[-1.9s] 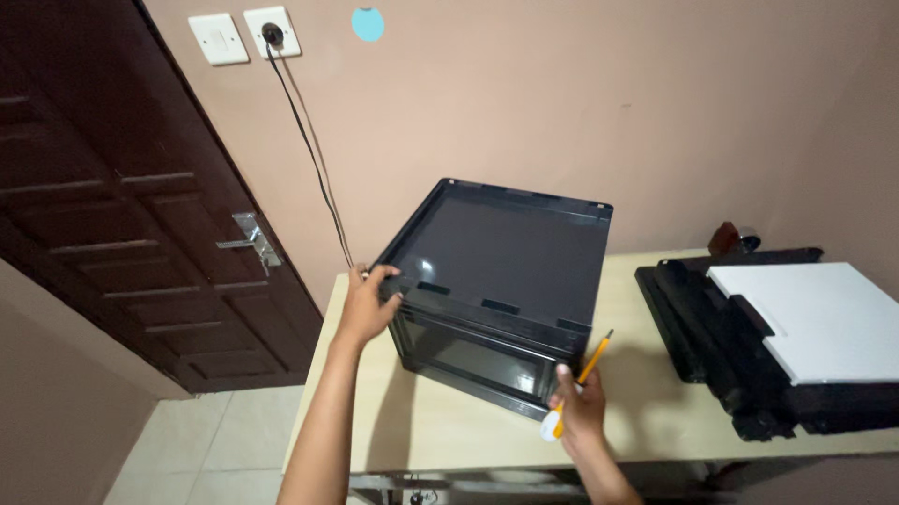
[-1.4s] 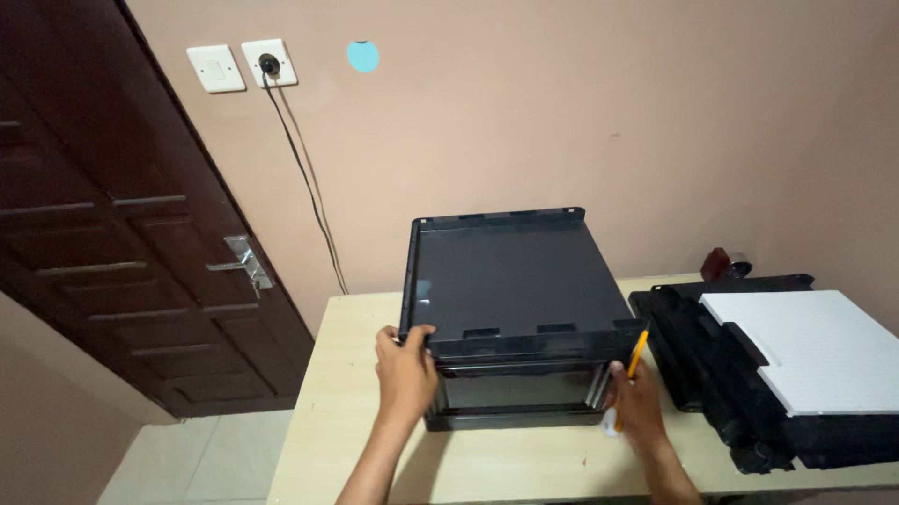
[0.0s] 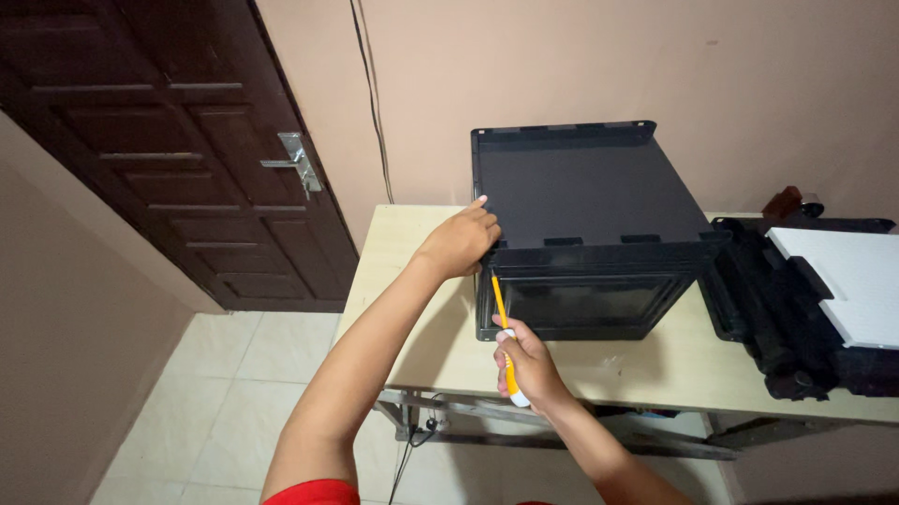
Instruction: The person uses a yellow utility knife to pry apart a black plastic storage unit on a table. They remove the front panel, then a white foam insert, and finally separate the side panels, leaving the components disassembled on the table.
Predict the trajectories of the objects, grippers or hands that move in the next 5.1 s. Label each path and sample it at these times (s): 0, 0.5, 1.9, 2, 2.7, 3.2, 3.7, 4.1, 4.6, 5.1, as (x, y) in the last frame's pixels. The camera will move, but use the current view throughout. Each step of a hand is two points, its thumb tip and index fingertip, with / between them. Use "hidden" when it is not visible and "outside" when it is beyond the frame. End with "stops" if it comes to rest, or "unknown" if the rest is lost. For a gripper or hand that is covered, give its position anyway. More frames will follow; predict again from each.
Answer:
yellow and white screwdriver: (506, 338) (502, 339) (495, 341) (497, 340) (524, 334) (514, 335) (544, 279) (517, 333) (526, 295) (529, 315)
right hand: (501, 335)/(491, 320) (499, 326)/(485, 317) (498, 325)/(479, 321) (501, 327)/(481, 321) (529, 319)/(503, 318) (512, 327)/(497, 332) (549, 268)/(523, 280) (507, 338)/(504, 304) (529, 281)/(509, 284) (528, 310)/(509, 301)

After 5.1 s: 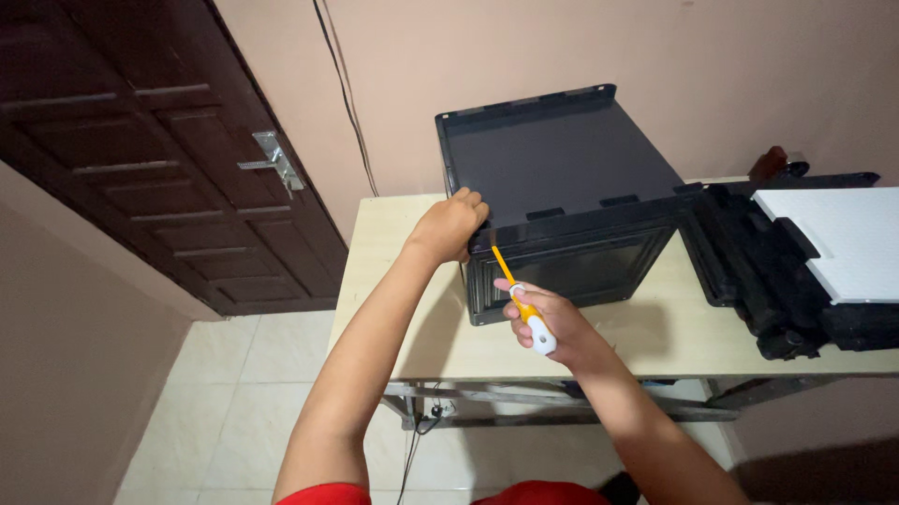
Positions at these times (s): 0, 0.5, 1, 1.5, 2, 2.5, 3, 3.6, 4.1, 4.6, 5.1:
black plastic storage box: (551, 201) (557, 202) (560, 202) (557, 199) (557, 213) (578, 227) (566, 231) (571, 234) (540, 232) (521, 222) (520, 225)
yellow and white screwdriver: (520, 297) (622, 322) (714, 225) (697, 221) (692, 259) (707, 322) (713, 186) (729, 210) (693, 303) (635, 338) (693, 287)
left hand: (459, 256)/(476, 220) (476, 261)/(476, 222) (479, 254)/(458, 244) (474, 255)/(457, 245) (458, 251)/(435, 243) (581, 244)/(501, 276) (585, 250)/(504, 271) (533, 250)/(498, 232) (450, 222)/(450, 198) (441, 186)/(451, 176) (396, 205)/(351, 191)
right hand: (518, 292)/(499, 285) (603, 314)/(597, 329) (687, 221)/(687, 208) (672, 221)/(672, 210) (658, 257)/(664, 240) (685, 311)/(668, 292) (700, 165)/(688, 173) (695, 208)/(692, 200) (659, 291)/(662, 278) (604, 329)/(620, 307) (658, 290)/(649, 278)

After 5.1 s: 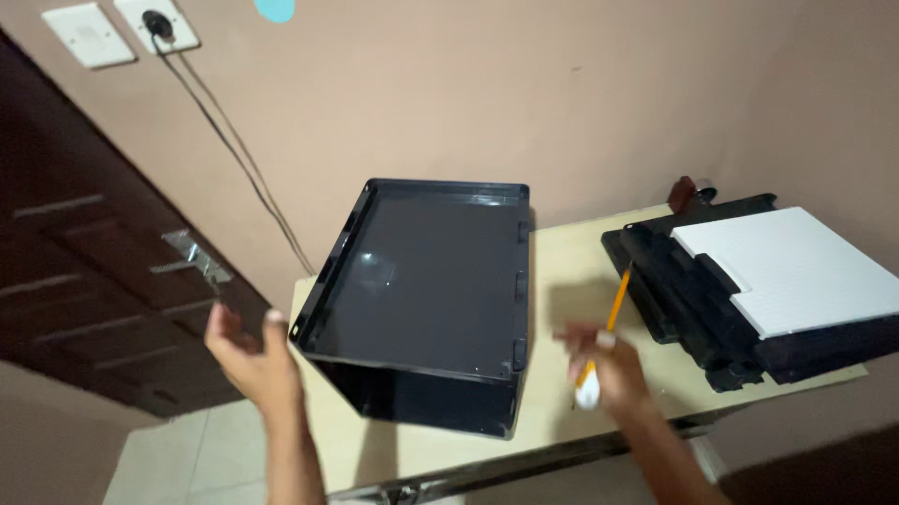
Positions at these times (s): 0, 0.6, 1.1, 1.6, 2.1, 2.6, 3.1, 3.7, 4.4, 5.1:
black plastic storage box: (424, 304) (428, 293) (450, 289) (471, 265) (463, 276) (461, 271) (461, 275) stops
yellow and white screwdriver: (607, 337) (539, 182) (559, 195) (611, 233) (628, 285) (467, 444) (427, 441) (428, 433) (428, 434) (447, 408)
left hand: (282, 314)/(228, 306) (509, 366)/(481, 344) (470, 367)/(450, 345) (381, 337)/(399, 313) (354, 345)/(376, 327) (374, 349)/(392, 339) stops
right hand: (574, 346)/(567, 331) (529, 189)/(510, 173) (550, 203)/(530, 187) (592, 243)/(583, 213) (599, 290)/(607, 255) (457, 454)/(453, 451) (432, 441)/(413, 453) (431, 430)/(418, 451) (426, 434)/(422, 456) (446, 425)/(442, 426)

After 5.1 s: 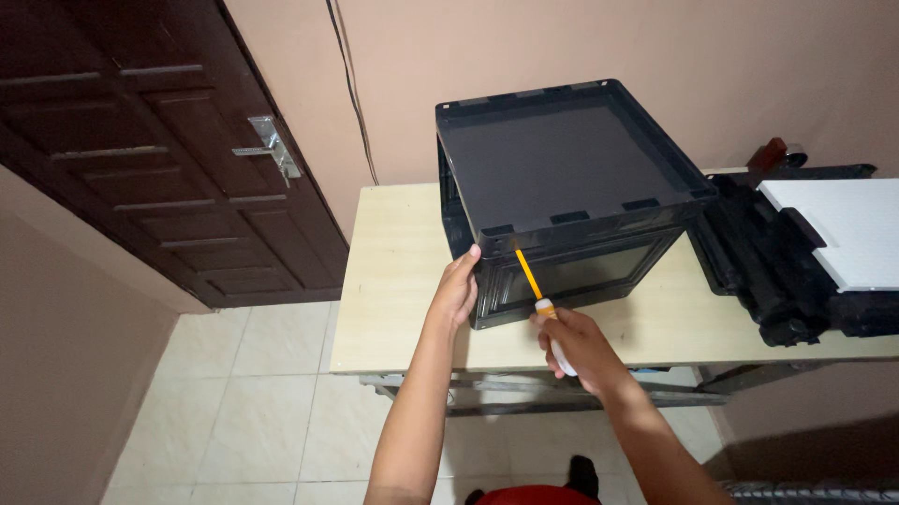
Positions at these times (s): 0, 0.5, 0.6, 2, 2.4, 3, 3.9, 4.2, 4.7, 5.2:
black plastic storage box: (563, 199) (564, 200) (565, 200) (596, 190) (572, 193) (567, 198) (573, 199) stops
yellow and white screwdriver: (545, 309) (555, 287) (553, 290) (706, 300) (711, 297) (720, 295) (701, 289) (713, 274) (687, 290) (731, 260)
left hand: (477, 248)/(494, 247) (477, 247)/(496, 248) (477, 247)/(496, 248) (633, 260)/(608, 223) (686, 231)/(691, 199) (670, 232)/(679, 204) (641, 238)/(648, 205) (640, 237)/(649, 203) (645, 238)/(654, 205) (649, 241)/(657, 203)
right hand: (545, 322)/(536, 325) (572, 303)/(559, 281) (571, 310)/(557, 288) (715, 319)/(702, 301) (721, 315)/(709, 292) (731, 309)/(714, 284) (714, 303)/(695, 278) (737, 285)/(704, 260) (697, 311)/(678, 294) (749, 275)/(719, 255)

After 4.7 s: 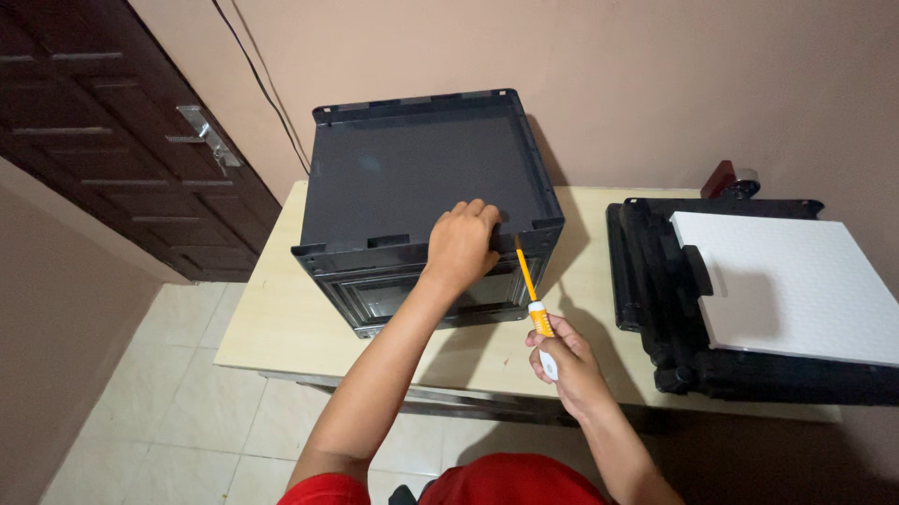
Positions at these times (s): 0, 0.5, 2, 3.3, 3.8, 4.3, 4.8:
yellow and white screwdriver: (538, 311) (552, 288) (570, 205) (577, 216) (550, 258) (576, 259) (581, 156)
left hand: (489, 255)/(496, 222) (494, 259)/(498, 220) (313, 237)/(308, 234) (305, 239)/(295, 230) (276, 219)/(283, 213) (296, 251)/(263, 254) (425, 299)/(399, 302)
right hand: (539, 336)/(534, 314) (562, 307)/(547, 282) (552, 201)/(558, 216) (547, 219)/(558, 222) (520, 258)/(529, 258) (559, 256)/(553, 263) (563, 160)/(554, 162)

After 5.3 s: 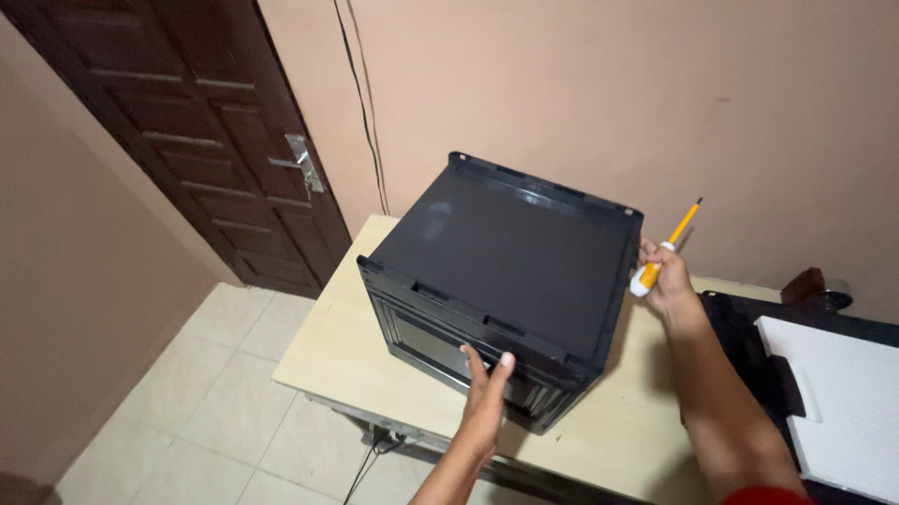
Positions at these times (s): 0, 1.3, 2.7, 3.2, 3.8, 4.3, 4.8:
black plastic storage box: (500, 285) (475, 284) (475, 283) (469, 285) (465, 289) (461, 288) (478, 275)
yellow and white screwdriver: (664, 250) (584, 428) (472, 437) (460, 412) (456, 419) (450, 434) (612, 391)
left hand: (502, 355)/(465, 351) (369, 239)/(409, 255) (455, 351)/(455, 320) (452, 351)/(454, 320) (448, 354)/(451, 322) (445, 355)/(448, 322) (379, 262)/(360, 249)
right hand: (650, 255)/(634, 240) (547, 433)/(562, 379) (462, 443)/(454, 452) (465, 400)/(446, 416) (456, 406)/(438, 419) (449, 431)/(436, 446) (582, 389)/(577, 388)

